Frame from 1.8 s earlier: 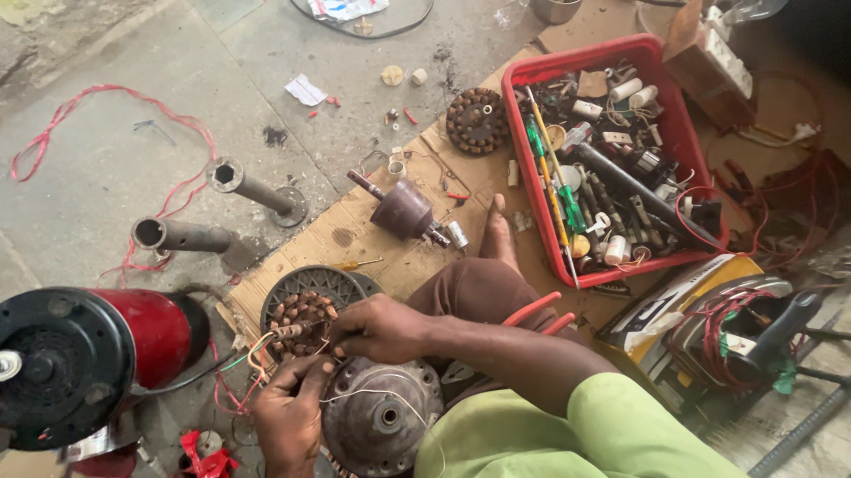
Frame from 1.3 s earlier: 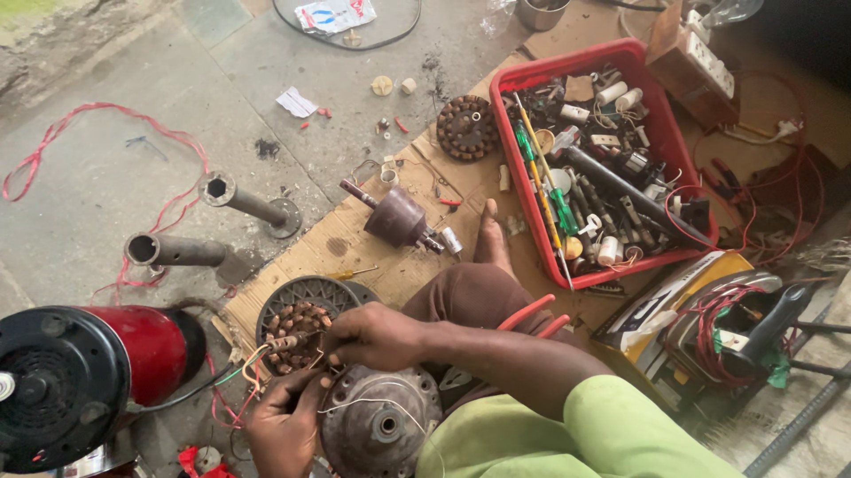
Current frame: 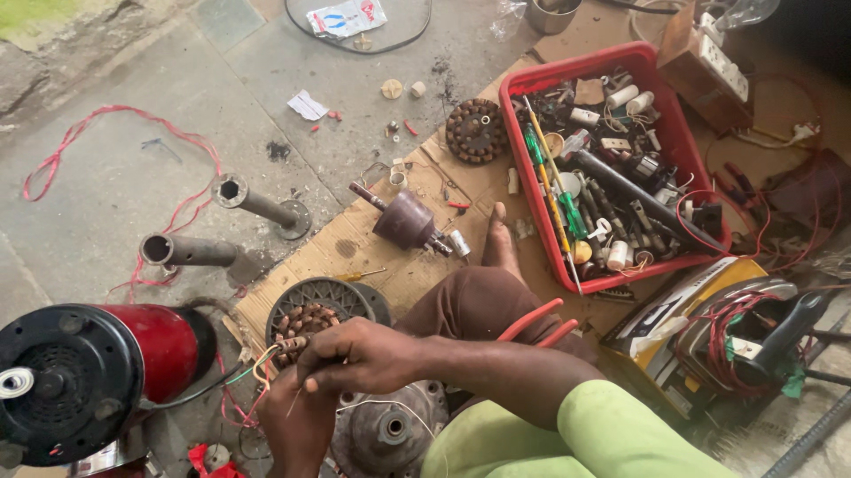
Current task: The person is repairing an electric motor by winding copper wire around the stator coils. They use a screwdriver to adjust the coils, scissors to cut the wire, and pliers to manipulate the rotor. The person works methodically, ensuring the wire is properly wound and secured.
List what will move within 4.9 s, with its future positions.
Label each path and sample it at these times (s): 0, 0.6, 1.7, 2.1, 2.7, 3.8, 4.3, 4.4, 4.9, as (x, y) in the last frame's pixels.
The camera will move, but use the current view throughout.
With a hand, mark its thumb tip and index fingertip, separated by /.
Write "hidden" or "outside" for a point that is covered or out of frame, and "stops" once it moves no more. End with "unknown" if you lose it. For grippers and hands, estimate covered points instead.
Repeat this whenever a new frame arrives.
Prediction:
copper-wound stator with lead wires: (307, 333) (305, 334) (323, 320) (324, 319) (326, 318) stops
left hand: (334, 370)/(326, 366) (321, 367)/(319, 350) (335, 343)/(334, 346) (336, 344)/(335, 345) (342, 344)/(341, 348) (342, 344)/(339, 344) (344, 342)/(341, 342) (345, 342)/(342, 341) (350, 352)/(342, 350)
right hand: (314, 390)/(305, 380) (318, 372)/(309, 361) (381, 341)/(384, 338) (374, 341)/(379, 338) (368, 339)/(373, 337) (375, 337)/(381, 337) (374, 341)/(378, 339) (377, 340)/(381, 339) (382, 331)/(384, 338)

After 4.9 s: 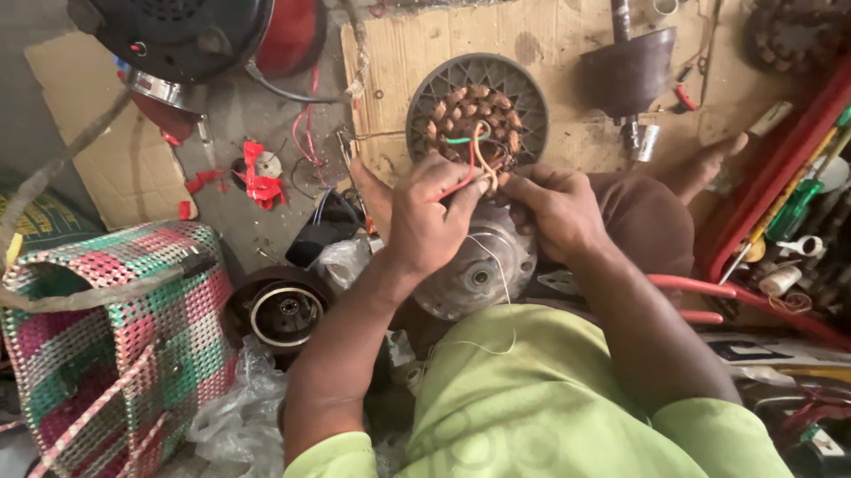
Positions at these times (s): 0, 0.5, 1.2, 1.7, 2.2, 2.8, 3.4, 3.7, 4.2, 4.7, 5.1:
copper-wound stator with lead wires: (475, 129) (480, 133) (477, 129) (476, 128) (475, 128) (475, 127) (444, 129) (441, 123) (460, 138) (454, 149) (470, 128)
small yellow-handled screwdriver: hidden hidden hidden hidden hidden hidden hidden hidden hidden (497, 86) (536, 74)
left hand: (482, 181)/(476, 173) (482, 195)/(483, 182) (480, 198)/(486, 186) (479, 180)/(477, 171) (482, 182)/(476, 170) (477, 192)/(479, 183) (451, 193)/(449, 187) (449, 183)/(451, 173) (466, 190)/(460, 180) (459, 193)/(448, 174) (472, 171)/(468, 152)
right hand: (508, 178)/(501, 185) (522, 193)/(513, 192) (503, 158)/(522, 152) (520, 207)/(526, 180) (500, 190)/(503, 186) (502, 153)/(510, 147) (440, 148)/(453, 156) (437, 143)/(446, 136) (699, 120)/(698, 108) (524, 86)/(522, 77) (546, 81)/(548, 77)

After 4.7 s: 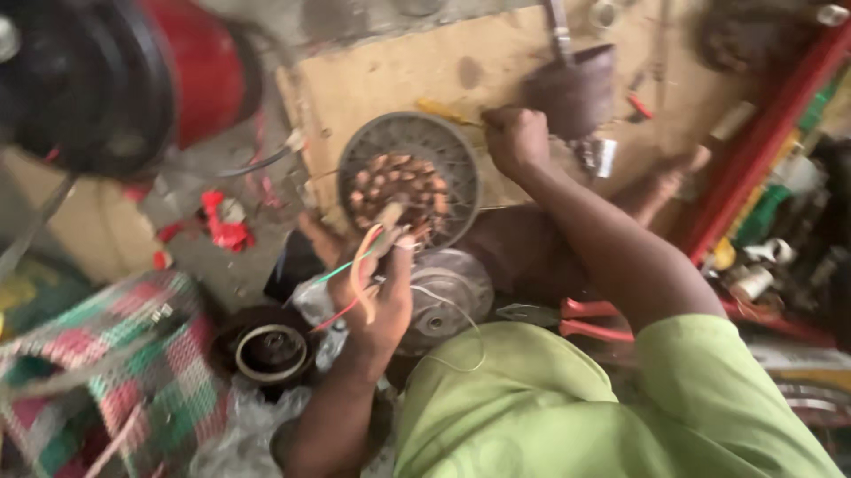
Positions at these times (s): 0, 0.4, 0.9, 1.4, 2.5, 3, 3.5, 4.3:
copper-wound stator with lead wires: (398, 198) (402, 189) (412, 182) (411, 179) (422, 169) (413, 170) (408, 173) (412, 167)
small yellow-handled screwdriver: (445, 112) (486, 94) (533, 147) (517, 151) (497, 135) (495, 120) (513, 134) (500, 218)
left hand: (407, 243)/(395, 224) (411, 230)/(402, 217) (426, 237)/(415, 217) (429, 237)/(416, 217) (426, 205)/(432, 205) (421, 203)/(425, 214) (417, 213)/(413, 208) (424, 195)/(433, 206)
right hand: (473, 110)/(471, 100) (496, 102)/(498, 96) (491, 181)/(492, 154) (485, 183)/(484, 162) (461, 176)/(472, 156) (466, 165)/(466, 165) (471, 166)/(475, 155) (443, 218)/(441, 198)

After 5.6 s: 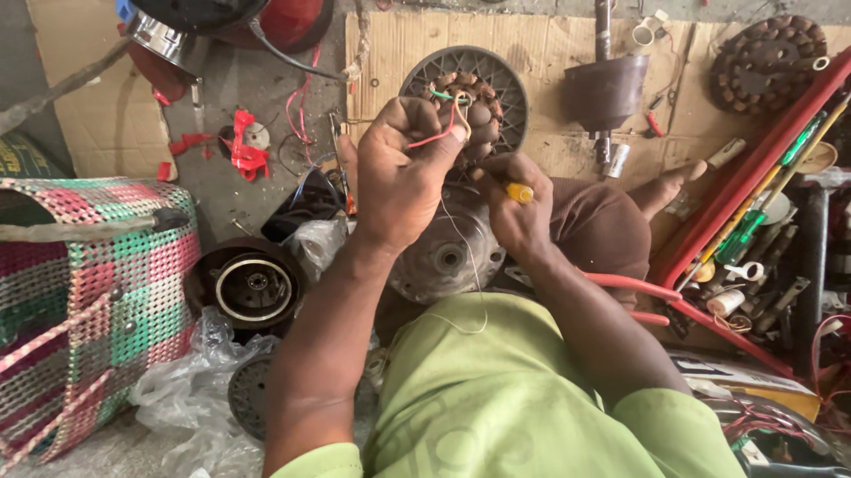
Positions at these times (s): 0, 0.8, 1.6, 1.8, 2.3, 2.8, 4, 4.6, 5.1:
small yellow-handled screwdriver: (516, 191) (544, 164) (544, 171) (535, 180) (530, 180) (543, 174) (515, 132) (508, 153) (610, 142)
left hand: (462, 130)/(445, 128) (443, 141)/(444, 125) (428, 122)/(413, 103) (418, 116)/(407, 111) (424, 98)/(410, 101) (437, 135)/(421, 114) (432, 137)/(422, 143) (435, 73)/(464, 68) (452, 108)/(451, 119)
right hand: (477, 175)/(483, 167) (496, 143)/(495, 134) (490, 155)/(489, 145) (487, 166)/(486, 155) (489, 165)/(486, 155) (491, 154)/(490, 142) (463, 123)/(469, 119) (462, 148)/(462, 137) (555, 109)/(565, 92)

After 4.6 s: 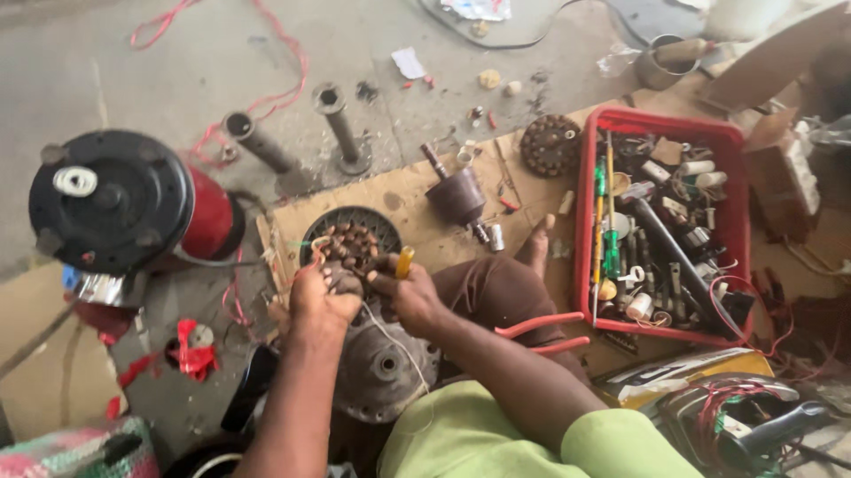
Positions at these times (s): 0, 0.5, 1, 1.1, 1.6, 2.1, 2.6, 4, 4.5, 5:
small yellow-handled screwdriver: (403, 263) (459, 225) (427, 245) (424, 253) stops
left hand: (327, 231)/(343, 220) (348, 249)/(350, 257) (336, 267)/(332, 253) (359, 273)/(356, 257) (378, 268)/(371, 263) (371, 263)/(367, 252) (365, 262)/(365, 248) (362, 264)/(360, 273) (348, 237)/(331, 254) (343, 234)/(346, 234)
right hand: (368, 274)/(366, 267) (415, 220)/(419, 207) (416, 232)/(422, 210) (413, 232)/(414, 217) (392, 275)/(390, 262) (396, 274)/(401, 265) (399, 260)/(399, 260) (366, 244)/(360, 246) (367, 252)/(367, 250) (369, 256)/(368, 258)

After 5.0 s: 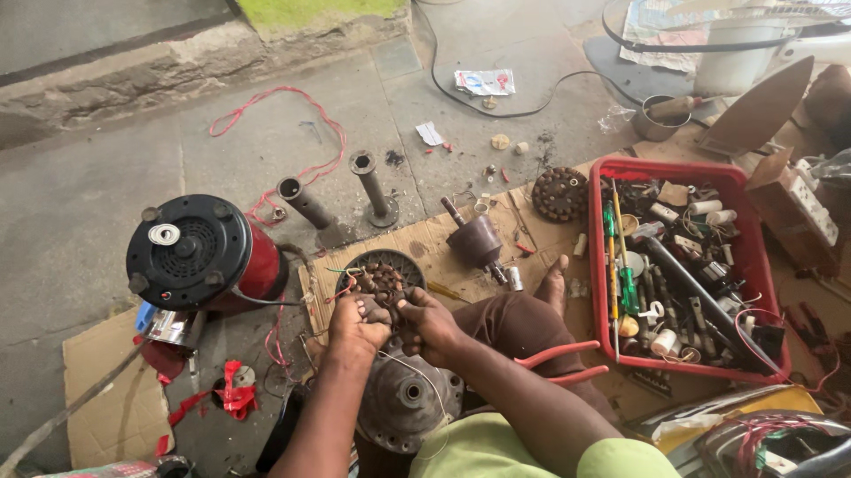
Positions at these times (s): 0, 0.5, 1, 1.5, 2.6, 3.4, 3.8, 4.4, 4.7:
left hand: (371, 276)/(374, 276) (364, 268)/(369, 266) (373, 263)/(377, 259) (390, 285)/(400, 293) (392, 296)/(391, 299) (380, 295)/(381, 298) (389, 303)/(389, 309) stops
right hand: (394, 295)/(393, 297) (395, 299)/(394, 300) (390, 293)/(390, 294) (382, 303)/(375, 297) (388, 295)/(372, 286) (407, 304)/(410, 299) (410, 307)/(408, 298) (405, 304)/(401, 294) (395, 290)/(390, 284)

